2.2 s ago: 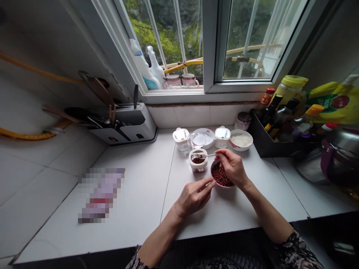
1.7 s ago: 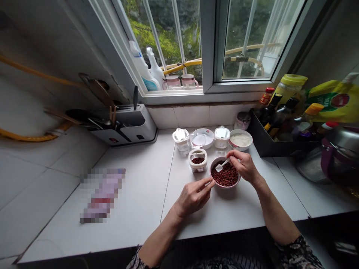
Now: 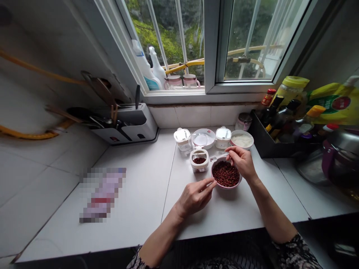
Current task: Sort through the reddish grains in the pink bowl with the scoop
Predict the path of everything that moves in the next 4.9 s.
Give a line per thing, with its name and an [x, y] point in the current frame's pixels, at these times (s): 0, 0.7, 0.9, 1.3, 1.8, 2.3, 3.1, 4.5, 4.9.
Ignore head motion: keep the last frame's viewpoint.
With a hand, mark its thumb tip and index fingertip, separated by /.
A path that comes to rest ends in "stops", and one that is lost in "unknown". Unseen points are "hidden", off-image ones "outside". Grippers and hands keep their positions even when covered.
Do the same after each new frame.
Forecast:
small white plastic scoop: [218, 156] [226, 166] [225, 171] [223, 170] [224, 173] [223, 173] [223, 171] [212, 153] [223, 166]
right hand: [228, 150]/[224, 152] [234, 156]/[230, 160] [231, 161]/[228, 165] [232, 160]/[228, 163] [230, 162]/[227, 167] [230, 162]/[227, 167] [230, 162]/[226, 166] [224, 154]/[219, 153] [230, 160]/[227, 164]

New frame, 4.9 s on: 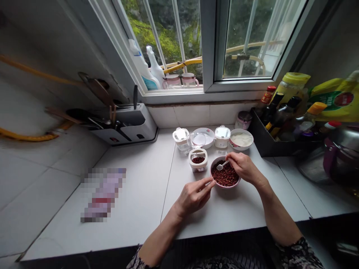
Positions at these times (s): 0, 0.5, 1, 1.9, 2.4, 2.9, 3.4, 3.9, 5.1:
small white plastic scoop: [222, 165] [223, 167] [223, 165] [203, 156] [224, 158] [224, 167] [221, 168] [223, 166] [220, 158]
right hand: [229, 159]/[226, 163] [228, 158]/[227, 164] [230, 156]/[229, 159] [216, 155]/[211, 155] [233, 152]/[230, 153] [229, 157]/[227, 162] [228, 159]/[226, 164] [229, 157]/[227, 161] [229, 150]/[228, 152]

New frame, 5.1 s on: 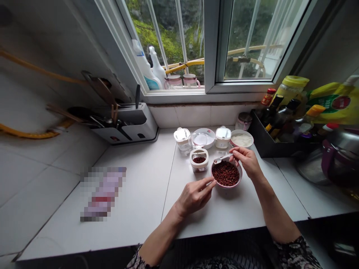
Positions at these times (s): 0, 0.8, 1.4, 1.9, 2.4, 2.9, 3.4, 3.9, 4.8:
small white plastic scoop: [222, 158] [223, 156] [222, 171] [221, 169] [221, 169] [221, 168] [222, 162] [208, 153] [219, 169]
right hand: [230, 150]/[229, 152] [234, 151]/[231, 152] [229, 160]/[226, 164] [228, 160]/[224, 163] [228, 160]/[225, 163] [229, 159]/[225, 162] [230, 154]/[228, 156] [220, 151]/[215, 151] [226, 161]/[222, 166]

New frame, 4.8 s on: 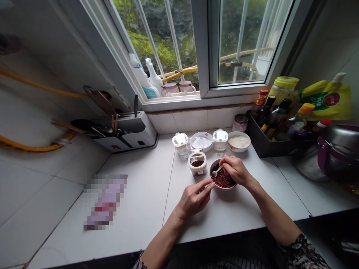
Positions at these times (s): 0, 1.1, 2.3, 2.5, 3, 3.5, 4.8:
small white plastic scoop: [217, 171] [218, 169] [200, 161] [212, 155] [219, 170] [220, 168] [217, 171]
right hand: [224, 163]/[220, 168] [226, 161]/[223, 163] [212, 164]/[204, 163] [224, 156]/[218, 156] [226, 163]/[222, 168] [228, 161]/[224, 165] [225, 163]/[222, 167]

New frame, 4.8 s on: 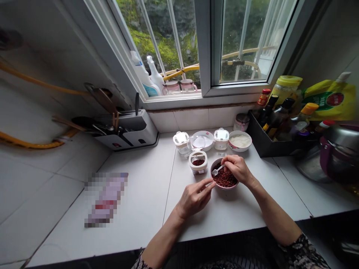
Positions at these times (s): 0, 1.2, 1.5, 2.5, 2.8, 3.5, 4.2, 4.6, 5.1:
small white plastic scoop: [218, 170] [203, 160] [214, 156] [221, 166] [221, 168] [220, 169] [221, 165] [206, 156] [221, 165]
right hand: [226, 162]/[223, 167] [215, 159]/[210, 158] [224, 155]/[221, 155] [228, 158]/[225, 161] [227, 158]/[224, 162] [226, 160]/[224, 163] [229, 155]/[228, 158] [217, 153]/[213, 152] [229, 157]/[226, 160]

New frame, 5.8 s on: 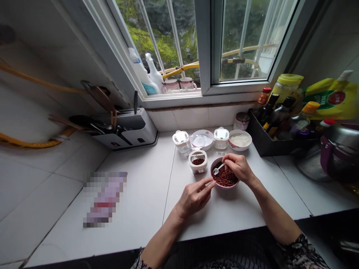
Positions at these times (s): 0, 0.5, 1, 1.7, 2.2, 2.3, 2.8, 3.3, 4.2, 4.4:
small white plastic scoop: [219, 169] [219, 168] [219, 168] [220, 163] [203, 158] [202, 160] [220, 164] [220, 166] [221, 163] [221, 162]
right hand: [226, 161]/[222, 165] [227, 160]/[224, 163] [226, 160]/[223, 163] [229, 155]/[227, 157] [214, 159]/[209, 158] [214, 163]/[206, 163] [228, 158]/[224, 161] [227, 159]/[223, 163] [230, 155]/[228, 158] [229, 154]/[228, 156]

